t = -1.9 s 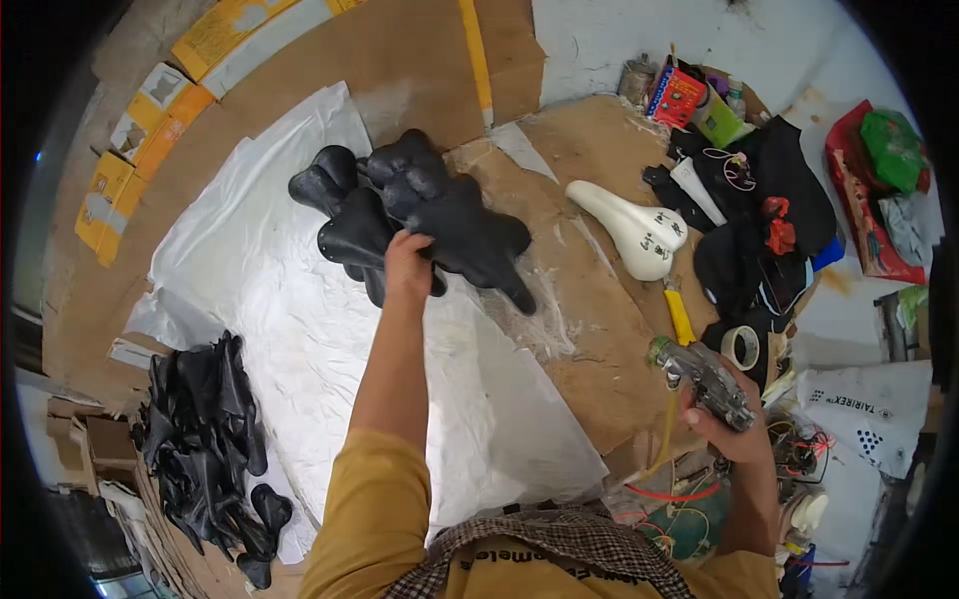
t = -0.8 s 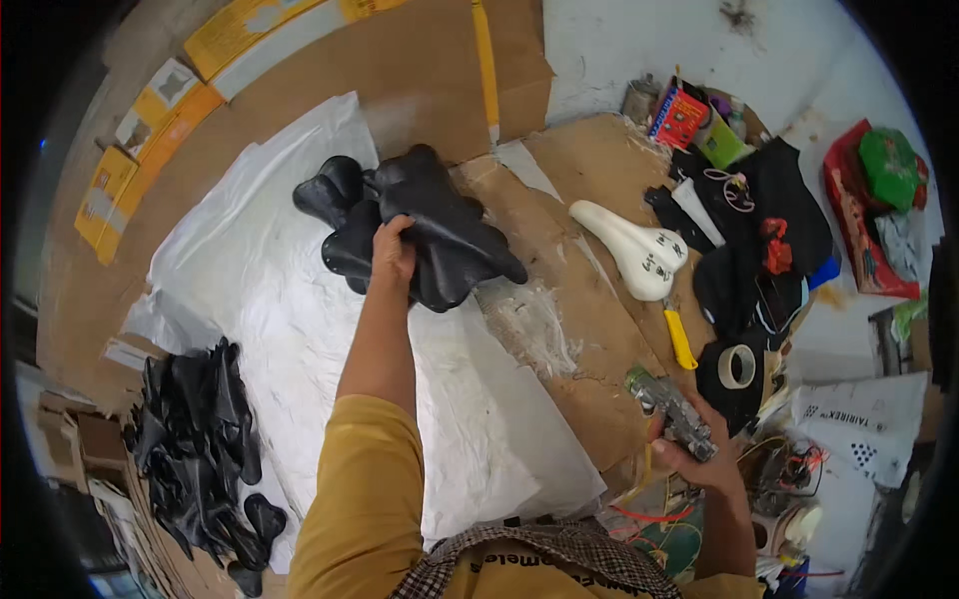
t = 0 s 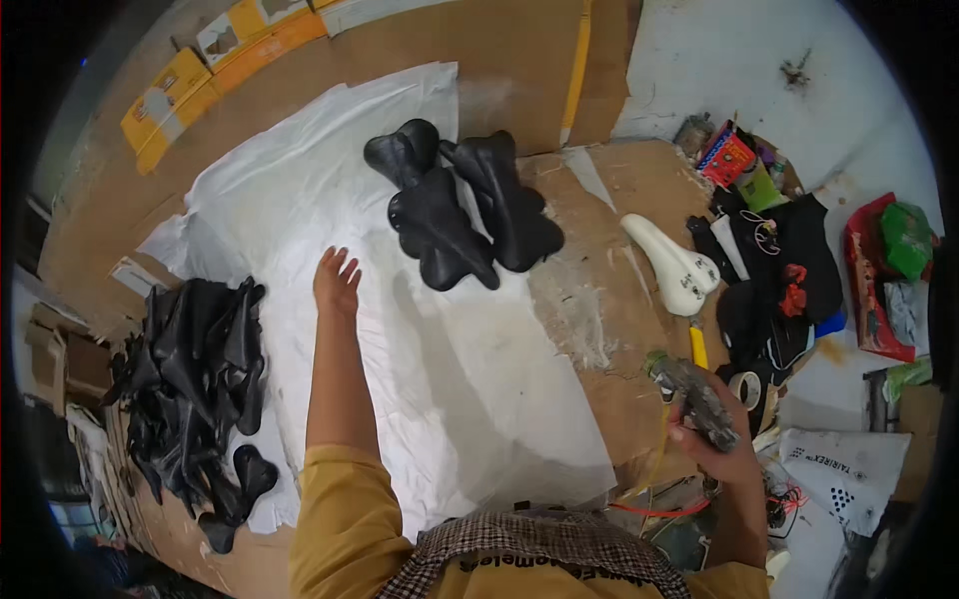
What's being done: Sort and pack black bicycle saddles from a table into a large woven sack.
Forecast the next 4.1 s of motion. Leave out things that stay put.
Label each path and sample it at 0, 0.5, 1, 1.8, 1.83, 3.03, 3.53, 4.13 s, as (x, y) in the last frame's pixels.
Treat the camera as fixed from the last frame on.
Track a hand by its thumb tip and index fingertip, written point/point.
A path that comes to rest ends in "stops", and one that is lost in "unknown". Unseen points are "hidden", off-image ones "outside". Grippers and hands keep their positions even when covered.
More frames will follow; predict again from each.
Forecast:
metal spray gun: (694, 398) (702, 372) (699, 366) (665, 374) (661, 373) (690, 313) (663, 385) (618, 366)
bunch of black bicycle saddles: (441, 232) (473, 212) (523, 200) (524, 183) (522, 184) hidden hidden hidden
bunch of black bicycle saddles: (402, 154) (402, 154) (402, 154) (402, 154) (402, 154) (453, 210) (485, 179) (382, 222)
left hand: (335, 256)/(331, 248) (435, 197)/(430, 185) (479, 208)/(465, 204) (495, 174)/(479, 168) (500, 177)/(482, 170) (446, 223)/(446, 207) (498, 191)/(484, 172) (336, 232)/(335, 211)
right hand: (676, 432)/(689, 373) (685, 407)/(694, 361) (682, 398)/(686, 360) (649, 409)/(657, 361) (646, 410)/(654, 361) (676, 351)/(682, 317) (647, 421)/(651, 373) (607, 403)/(612, 353)

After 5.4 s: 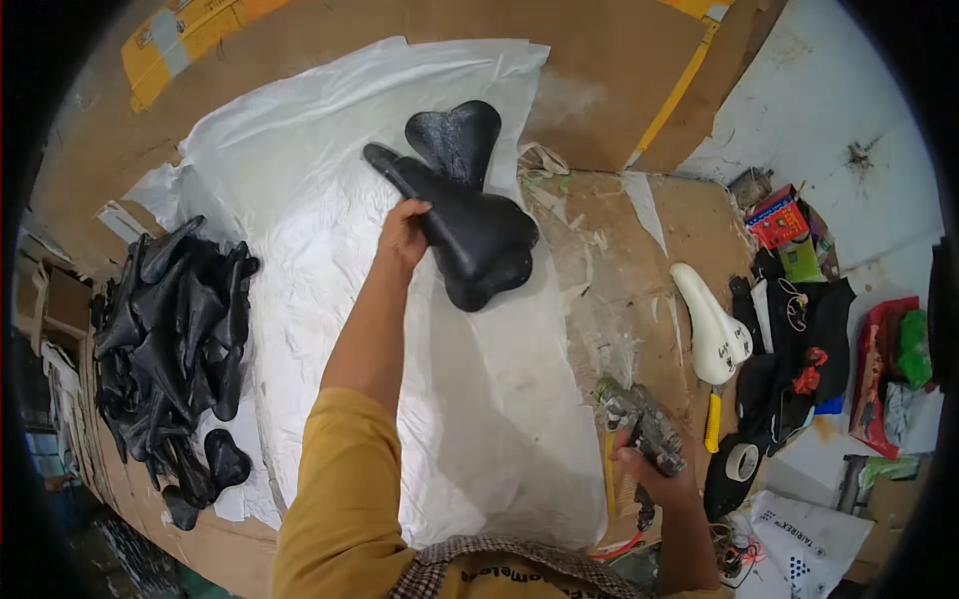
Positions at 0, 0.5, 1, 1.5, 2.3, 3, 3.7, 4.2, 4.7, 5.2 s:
metal spray gun: (644, 424) (621, 430) (614, 380) stops
bunch of black bicycle saddles: (465, 222) (251, 204) hidden hidden hidden hidden hidden hidden hidden hidden
left hand: (424, 203)/(435, 186) (207, 193)/(192, 182) (351, 561)/(352, 561) outside outside outside outside outside outside outside
right hand: (620, 452)/(635, 404) (610, 455)/(616, 408) (607, 395)/(616, 350) (499, 416)/(489, 386) outside outside outside outside outside outside

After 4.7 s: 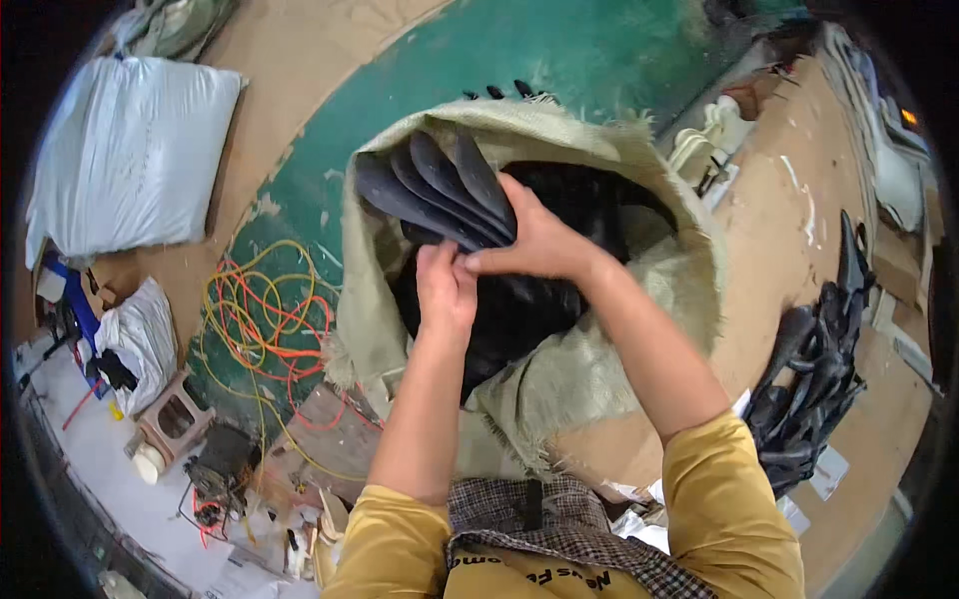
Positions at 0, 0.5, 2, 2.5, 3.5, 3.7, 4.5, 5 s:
small stack of black bicycle saddles: (437, 192) (587, 431) (719, 565) (719, 565) (701, 551) (698, 551) (698, 550) (702, 568)
left hand: (452, 238)/(446, 242) (567, 500)/(546, 492) (623, 435)/(635, 396) (578, 429)/(585, 400) (702, 545)/(714, 536) (723, 523)/(743, 517) (821, 464)/(835, 442) (724, 573)/(722, 567)
right hand: (474, 266)/(490, 176) (569, 515)/(602, 465) (721, 523)/(739, 526) (716, 507)/(725, 501) (708, 544)/(718, 553) (718, 549)/(716, 549) (713, 546)/(716, 548) (711, 564)/(700, 572)

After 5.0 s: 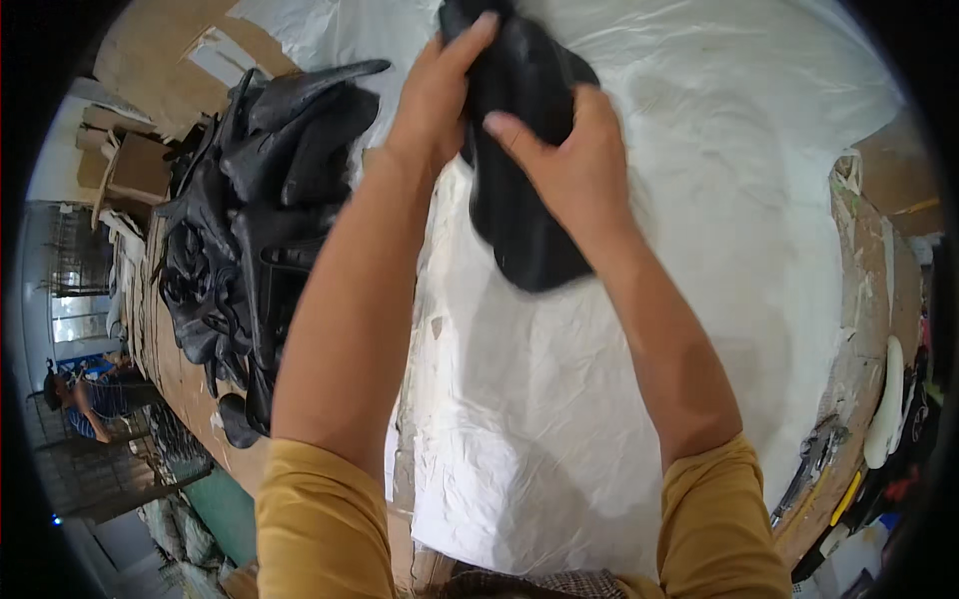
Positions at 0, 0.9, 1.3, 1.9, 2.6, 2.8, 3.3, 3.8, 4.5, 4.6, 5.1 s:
large pale green woven sack: (353, 587) (353, 587) (353, 587) (404, 558) (409, 548) (406, 550) (393, 560) (395, 553) (356, 594) stops
small stack of black bicycle saddles: (527, 157) (534, 102) stops
small stack of black bicycle saddles: hidden hidden hidden hidden hidden (385, 529) (379, 525) (391, 534) outside outside outside
left hand: (489, 26)/(502, 28) (136, 428)/(154, 420) (219, 570)/(222, 558) (498, 584)/(505, 579) (496, 578)/(500, 576) (482, 574)/(487, 571) (417, 564)/(418, 560) (410, 556)/(413, 550) outside outside outside
right hand: (495, 126)/(560, 108) (352, 275)/(342, 260) (187, 367)/(169, 343) (449, 569)/(449, 564) (447, 549)/(438, 537) (410, 537)/(406, 528) (386, 538)/(369, 519) (391, 540)/(382, 533) outside outside outside

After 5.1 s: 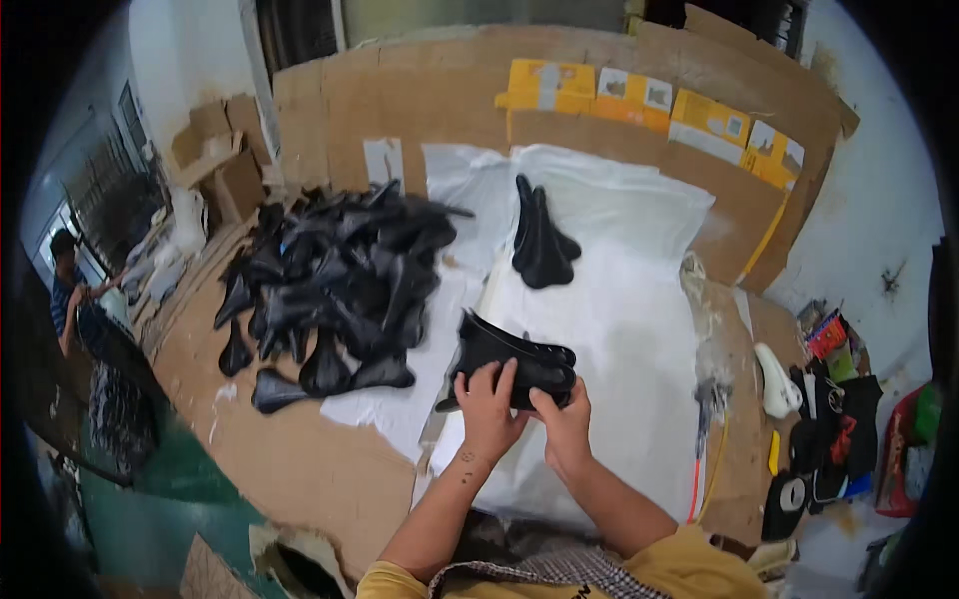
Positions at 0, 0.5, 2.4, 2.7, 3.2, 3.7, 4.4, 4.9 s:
large pale green woven sack: (300, 566) hidden (367, 581) (372, 576) (375, 573) (376, 591) stops
small stack of black bicycle saddles: (509, 367) (549, 271) hidden hidden hidden hidden hidden hidden
left hand: (524, 410)/(513, 361) (540, 281)/(538, 250) outside outside outside outside (461, 598)/(477, 594) outside
right hand: (534, 388)/(548, 378) (550, 295)/(565, 275) (400, 564)/(396, 555) (400, 568)/(392, 556) (407, 558)/(390, 538) (385, 593)/(373, 580) (399, 581)/(375, 576) outside/(367, 589)

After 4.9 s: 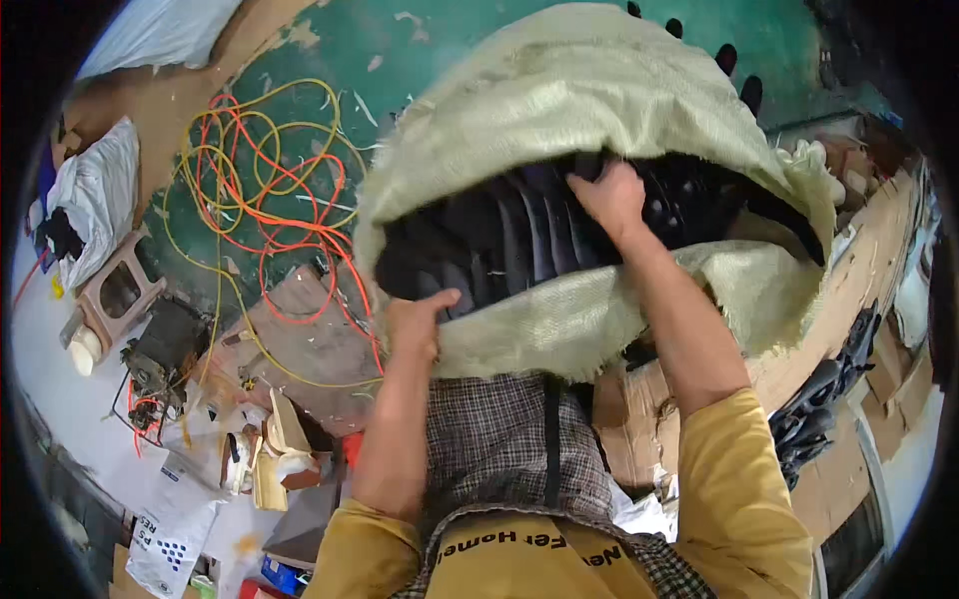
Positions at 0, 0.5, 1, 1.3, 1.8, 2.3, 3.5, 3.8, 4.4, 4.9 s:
large pale green woven sack: (592, 198) (592, 198) (592, 198) (592, 198) (592, 198) (592, 198) (592, 198) (592, 198) (607, 179) (595, 190)
large stack of black bicycle saddles: (502, 237) (530, 225) hidden hidden outside outside outside outside hidden hidden
left hand: (452, 297)/(424, 275) (445, 287)/(436, 265) (460, 225)/(458, 154) (682, 242)/(669, 131) (691, 559)/(707, 539) outside/(617, 590) (670, 403)/(671, 366) (378, 237)/(379, 202) (568, 309)/(563, 292) (531, 247)/(507, 243)
right hand: (568, 183)/(599, 176) (567, 184)/(596, 146) (826, 353)/(903, 222) unknown

